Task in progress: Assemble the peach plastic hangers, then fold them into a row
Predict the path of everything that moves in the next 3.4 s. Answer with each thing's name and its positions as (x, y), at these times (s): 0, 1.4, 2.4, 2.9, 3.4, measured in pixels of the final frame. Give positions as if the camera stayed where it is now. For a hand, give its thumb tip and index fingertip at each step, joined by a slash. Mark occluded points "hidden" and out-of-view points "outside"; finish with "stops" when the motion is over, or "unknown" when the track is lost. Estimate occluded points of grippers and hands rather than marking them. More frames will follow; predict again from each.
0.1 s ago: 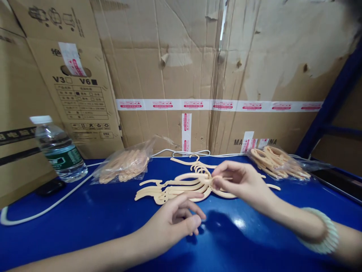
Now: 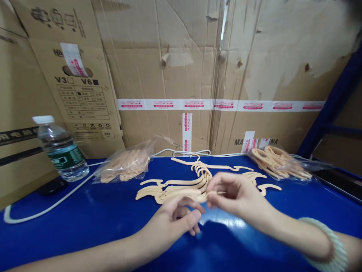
peach plastic folding hanger: (199, 163) (212, 162) (217, 195) (211, 186) (216, 168)
small peach hanger end piece: (208, 194) (145, 187) (146, 193) (135, 190) (148, 191)
left hand: (204, 214)/(204, 205) (170, 190)/(166, 193) (169, 201)/(158, 207) (165, 196)/(151, 200) (183, 249)/(192, 222)
right hand: (205, 199)/(209, 196) (240, 183)/(235, 177) (245, 197)/(240, 196) (242, 201)/(237, 199) (243, 189)/(243, 189)

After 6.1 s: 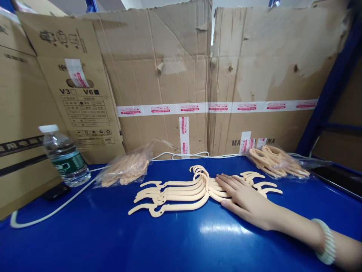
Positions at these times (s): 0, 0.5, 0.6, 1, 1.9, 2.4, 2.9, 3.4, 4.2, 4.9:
peach plastic folding hanger: (207, 193) (208, 193) (207, 190) (205, 182) (204, 177) stops
peach plastic folding hanger: (207, 189) (208, 189) (207, 185) (205, 178) (204, 173) stops
peach plastic folding hanger: (206, 185) (207, 184) (206, 181) (204, 174) (203, 170) stops
peach plastic folding hanger: (204, 182) (205, 182) (205, 179) (203, 173) (201, 168) stops
peach plastic folding hanger: (202, 179) (203, 179) (202, 177) (201, 171) (199, 166) stops
small peach hanger end piece: (146, 208) (150, 208) (152, 206) (157, 201) (155, 181) stops
right hand: (220, 202)/(214, 181) (221, 200)/(215, 180) (219, 195)/(215, 177) (216, 187)/(213, 172) (221, 184)/(216, 167) (245, 176)/(239, 175) (251, 172)/(247, 172) (249, 173)/(245, 174) (244, 178)/(238, 176) (241, 186)/(231, 178)

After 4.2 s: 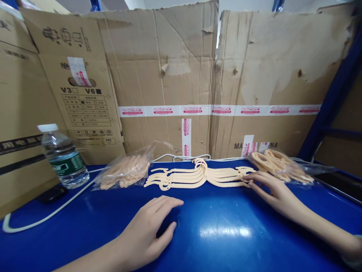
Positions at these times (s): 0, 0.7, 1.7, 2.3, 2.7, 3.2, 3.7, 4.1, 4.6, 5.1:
peach plastic folding hanger: (206, 178) (206, 178) (207, 179) (208, 176) (215, 164) (205, 180) (201, 185) (198, 181) (212, 224) (201, 247)
small peach hanger end piece: (157, 183) (157, 183) (157, 183) (158, 183) (158, 178) (166, 181) (167, 205) (168, 204) (172, 196) (186, 207)
left hand: (172, 221)/(186, 207) (173, 220)/(182, 209) (175, 220)/(183, 214) (179, 219)/(181, 205) (174, 204)/(171, 190) (178, 210)/(169, 179) (179, 207)/(180, 203) (180, 206)/(180, 203) (180, 198)/(175, 184) (187, 216)/(178, 201)
right hand: (249, 183)/(242, 180) (245, 190)/(234, 182) (243, 190)/(235, 189) (244, 192)/(245, 196) (247, 187)/(247, 185) (244, 199)/(237, 196) (262, 202)/(239, 192) (250, 197)/(240, 183) (243, 182)/(240, 173) (219, 235)/(204, 228)

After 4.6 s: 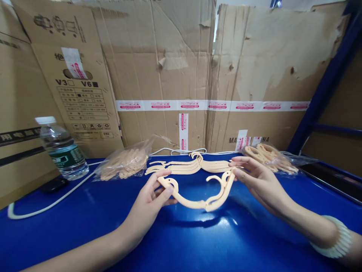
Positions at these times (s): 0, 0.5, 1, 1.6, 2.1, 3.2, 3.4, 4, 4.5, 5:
peach plastic folding hanger: (204, 205) (195, 223) (198, 216) (194, 209) (188, 206) stops
small peach hanger end piece: (169, 184) (182, 193) (191, 189) (192, 185) (184, 187) stops
left hand: (177, 184)/(172, 173) (183, 199)/(175, 188) (188, 214)/(190, 200) (190, 242)/(198, 193) (189, 230)/(191, 196) (164, 194)/(174, 188) (165, 195)/(175, 189) (167, 193)/(178, 188) (167, 191)/(174, 185) (167, 188)/(171, 183)
right hand: (233, 170)/(232, 162) (210, 213)/(197, 209) (209, 214)/(202, 210) (204, 204)/(199, 200) (201, 205)/(190, 189) (235, 177)/(226, 171) (234, 176)/(226, 170) (230, 173)/(229, 176) (230, 173)/(231, 175) (231, 174)/(232, 175)

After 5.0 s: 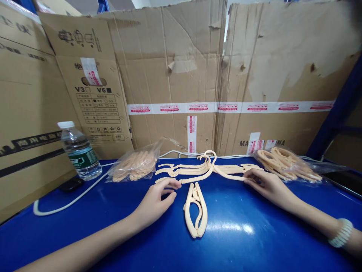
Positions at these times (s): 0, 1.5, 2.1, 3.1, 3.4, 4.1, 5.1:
peach plastic folding hanger: (213, 167) (206, 174) (206, 171) (217, 231) (215, 220) (218, 210) (226, 210)
left hand: (177, 192)/(182, 187) (183, 194)/(186, 184) (183, 193)/(186, 185) (199, 209)/(193, 201) (201, 217)/(199, 209) (205, 229)/(204, 198) (199, 257)/(212, 225)
right hand: (245, 180)/(245, 180) (253, 190)/(238, 184) (251, 188)/(242, 173) (243, 241)/(222, 226) (238, 236)/(218, 213) (244, 238)/(220, 200) (234, 232)/(220, 197)

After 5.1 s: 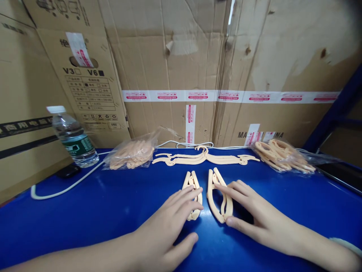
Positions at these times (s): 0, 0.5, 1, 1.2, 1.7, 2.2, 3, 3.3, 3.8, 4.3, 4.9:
peach plastic folding hanger: (191, 193) (190, 192) (186, 190) (185, 190) (184, 188) (183, 189) (183, 188) (183, 188) stops
peach plastic folding hanger: (220, 196) (214, 198) (210, 197) (208, 194) (205, 191) (203, 190) stops
left hand: (192, 238)/(206, 210) (204, 264)/(209, 209) (204, 264)/(206, 208) (204, 263)/(205, 204) (193, 237)/(197, 193) (177, 211)/(194, 194) (177, 210)/(195, 192) (176, 212)/(194, 193) (175, 194)/(185, 186) (172, 179)/(177, 179) (171, 180)/(177, 179)
right hand: (227, 217)/(215, 185) (224, 220)/(210, 190) (226, 228)/(206, 206) (226, 230)/(206, 205) (227, 233)/(207, 199) (228, 236)/(206, 205) (230, 243)/(207, 208) (231, 244)/(208, 209) (234, 207)/(219, 188) (238, 181)/(231, 161) (241, 172)/(235, 170)

